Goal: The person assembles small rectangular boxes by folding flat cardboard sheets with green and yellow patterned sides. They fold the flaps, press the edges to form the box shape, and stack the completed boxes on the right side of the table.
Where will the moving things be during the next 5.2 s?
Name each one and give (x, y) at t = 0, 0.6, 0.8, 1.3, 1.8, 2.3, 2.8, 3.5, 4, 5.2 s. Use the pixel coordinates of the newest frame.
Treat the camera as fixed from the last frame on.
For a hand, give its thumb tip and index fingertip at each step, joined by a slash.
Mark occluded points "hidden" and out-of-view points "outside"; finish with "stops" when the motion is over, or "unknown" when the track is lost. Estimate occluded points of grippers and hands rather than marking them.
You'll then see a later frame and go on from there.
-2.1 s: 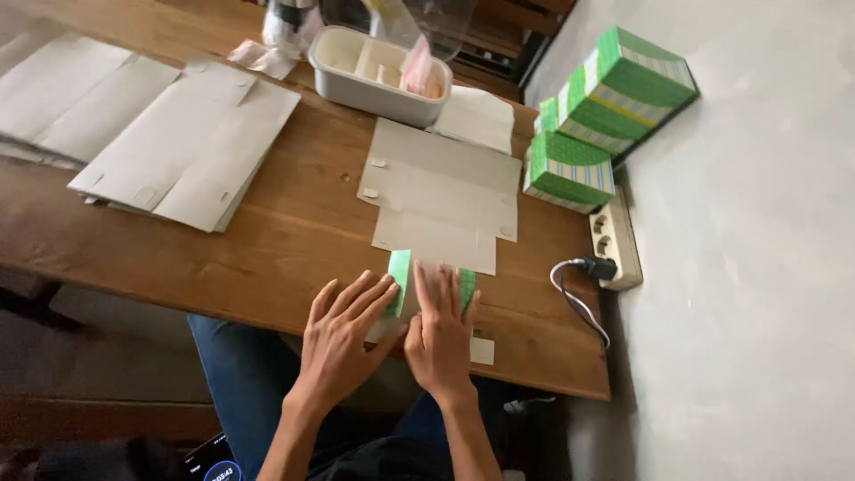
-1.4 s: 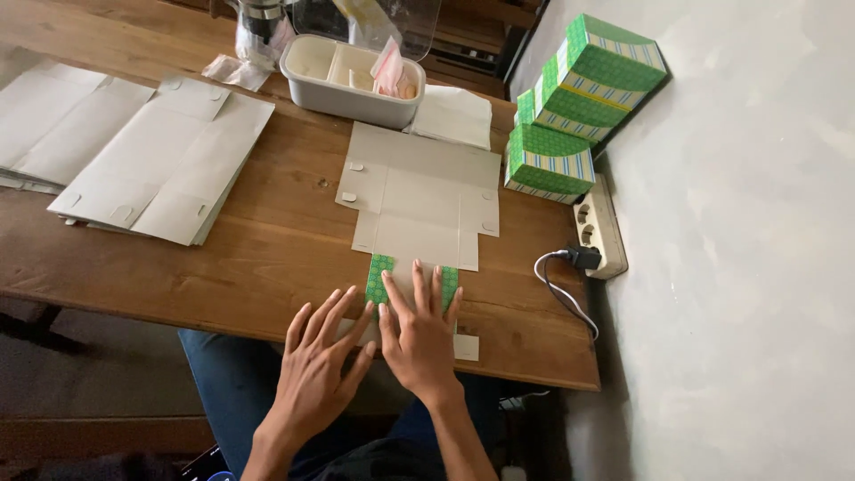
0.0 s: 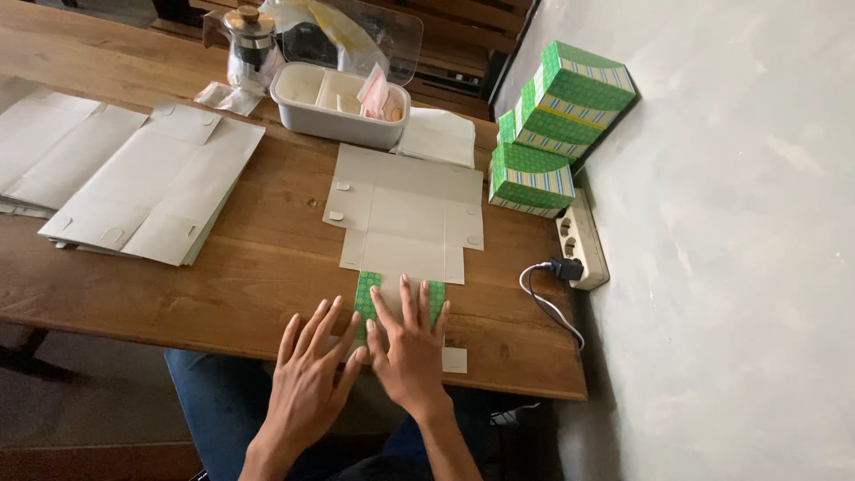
green patterned cardboard box blank: (403, 251) (404, 254) (403, 251) (404, 251) (402, 251) (402, 251) (400, 252) (404, 251) (410, 252) (414, 403)
left hand: (361, 355)/(361, 318) (370, 325)/(368, 293) (369, 307)/(365, 275) (367, 344)/(364, 310) (360, 360)/(359, 322) (369, 306)/(367, 276) (354, 357)/(359, 322) (367, 318)/(368, 285) (342, 317)/(384, 296) (337, 250)/(347, 249)
right hand: (369, 324)/(372, 290) (366, 326)/(371, 291) (367, 327)/(370, 295) (369, 326)/(371, 291) (367, 326)/(370, 292) (366, 330)/(371, 295) (367, 326)/(369, 291) (398, 321)/(403, 297) (470, 325)/(462, 324) (532, 281)/(530, 265)

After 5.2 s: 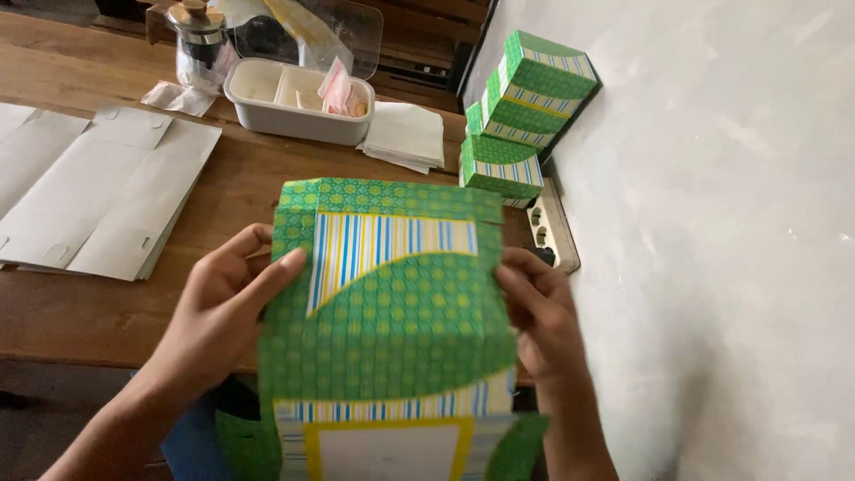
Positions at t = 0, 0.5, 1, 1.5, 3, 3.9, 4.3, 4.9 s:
green patterned cardboard box blank: (390, 408) (362, 380) stops
left hand: (299, 257)/(311, 255) (408, 349)/(409, 299) (427, 363)/(419, 283) (420, 357)/(416, 290) (416, 363)/(411, 292) (429, 372)/(414, 294) (426, 372)/(413, 295) (420, 363)/(412, 292)
right hand: (503, 275)/(501, 259) (432, 290)/(436, 279) (420, 311)/(410, 306) (411, 347)/(414, 309) (409, 343)/(412, 306) (417, 287)/(411, 263) (416, 313)/(411, 283) (417, 352)/(412, 319)

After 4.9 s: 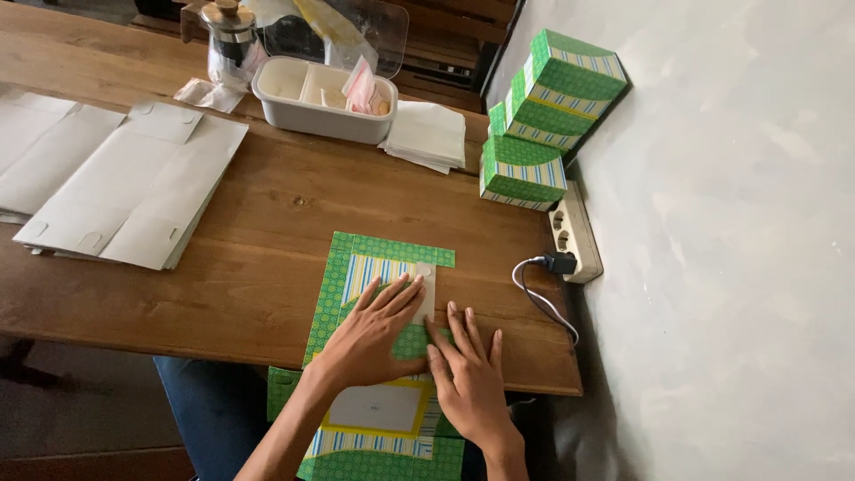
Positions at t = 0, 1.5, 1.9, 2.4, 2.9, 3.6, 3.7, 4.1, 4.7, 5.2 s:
left hand: (431, 361)/(426, 289) (351, 328)/(314, 285) (350, 315)/(322, 288) (351, 269)/(326, 239) (353, 252)/(347, 235) (353, 240)/(346, 232) (353, 249)/(347, 229) (350, 306)/(343, 272) (370, 346)/(358, 303) (372, 312)/(358, 276)
right hand: (429, 349)/(425, 316) (415, 306)/(412, 269) (397, 314)/(388, 270) (393, 316)/(382, 272) (396, 313)/(382, 272) (397, 311)/(385, 271) (389, 308)/(384, 272) (387, 305)/(385, 270) (367, 312)/(365, 277) (366, 311)/(365, 277)

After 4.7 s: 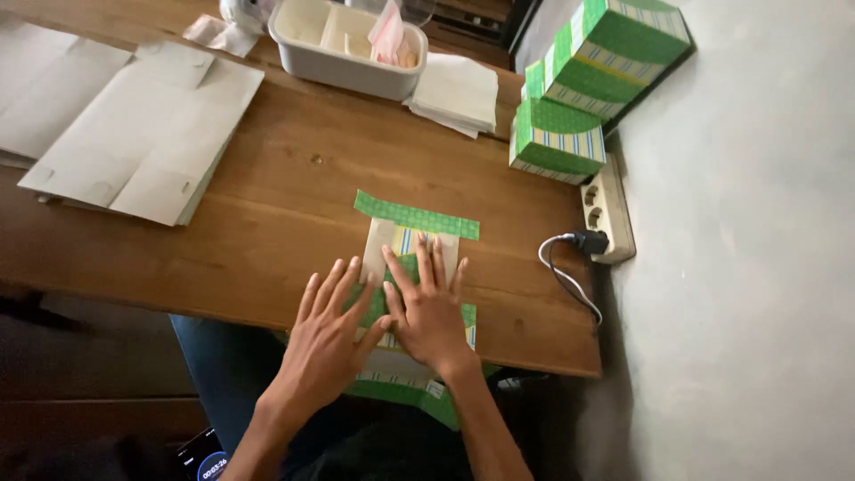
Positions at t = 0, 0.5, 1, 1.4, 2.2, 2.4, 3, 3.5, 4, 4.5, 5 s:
green patterned cardboard box blank: (398, 349) (398, 349) (393, 347) (396, 349) (397, 351) (396, 351) (395, 350) (396, 350) (396, 348) (405, 352) (411, 272)
left hand: (388, 322)/(376, 277) (391, 286)/(376, 247) (400, 252)/(383, 218) (393, 281)/(381, 248) (384, 288)/(377, 249) (392, 271)/(380, 241) (390, 272)/(379, 244) (378, 311)/(370, 266) (392, 257)/(378, 221) (381, 275)/(360, 231) (352, 200)/(347, 182)
right hand: (386, 286)/(384, 249) (385, 286)/(384, 248) (382, 286)/(383, 256) (384, 289)/(385, 253) (385, 290)/(385, 252) (385, 289)/(384, 255) (383, 288)/(385, 254) (386, 290)/(384, 253) (384, 291)/(389, 257) (458, 284)/(461, 238) (533, 220)/(546, 205)

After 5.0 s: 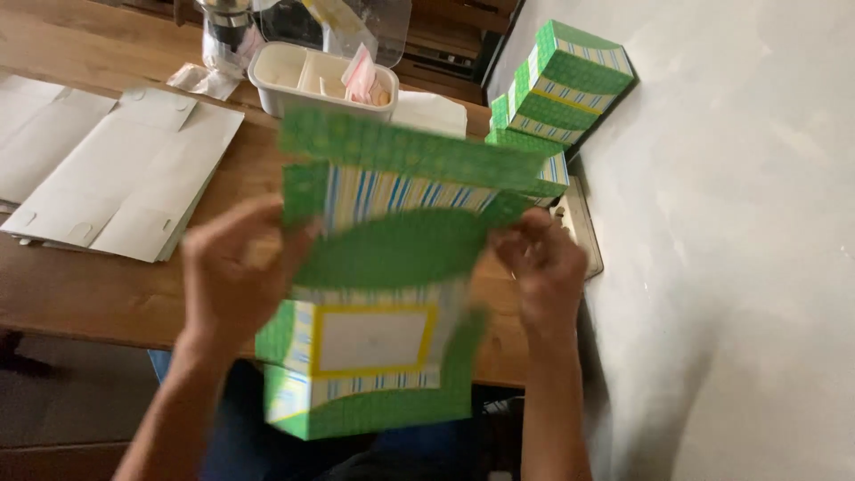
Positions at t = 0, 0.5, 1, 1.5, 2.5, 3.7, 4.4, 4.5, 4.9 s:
green patterned cardboard box blank: (382, 294) (403, 293) (358, 306) (360, 305) (359, 280) (385, 276) stops
left hand: (322, 229)/(317, 212) (386, 436)/(439, 391) (425, 389)/(427, 374) (413, 383)/(423, 336) (390, 297)/(396, 259) (415, 301)/(426, 268) (410, 306)/(423, 268) (411, 306)/(421, 267) (412, 303)/(416, 264)
right hand: (496, 239)/(507, 225) (524, 165)/(519, 153) (477, 221)/(477, 212) (500, 249)/(493, 238) (392, 391)/(389, 391) (423, 325)/(414, 302) (422, 285)/(423, 260) (419, 283)/(422, 258) (417, 322)/(419, 286)

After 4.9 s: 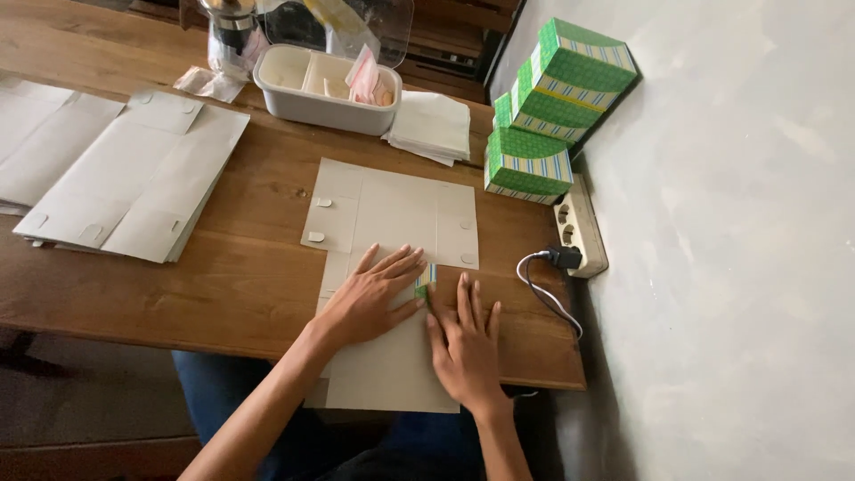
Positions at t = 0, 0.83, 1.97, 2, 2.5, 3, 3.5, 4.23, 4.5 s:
left hand: (422, 301)/(425, 263) (419, 302)/(428, 263) (421, 300)/(427, 262) (421, 300)/(427, 262) (421, 302)/(430, 261) (409, 302)/(420, 259) (331, 292)/(311, 265) (354, 291)/(325, 262) (359, 300)/(342, 258)
right hand: (427, 320)/(428, 285) (432, 301)/(430, 274) (432, 330)/(431, 294) (431, 328)/(431, 292) (430, 280)/(430, 255) (424, 316)/(420, 290) (373, 314)/(387, 275) (368, 312)/(386, 275) (365, 313)/(384, 277)

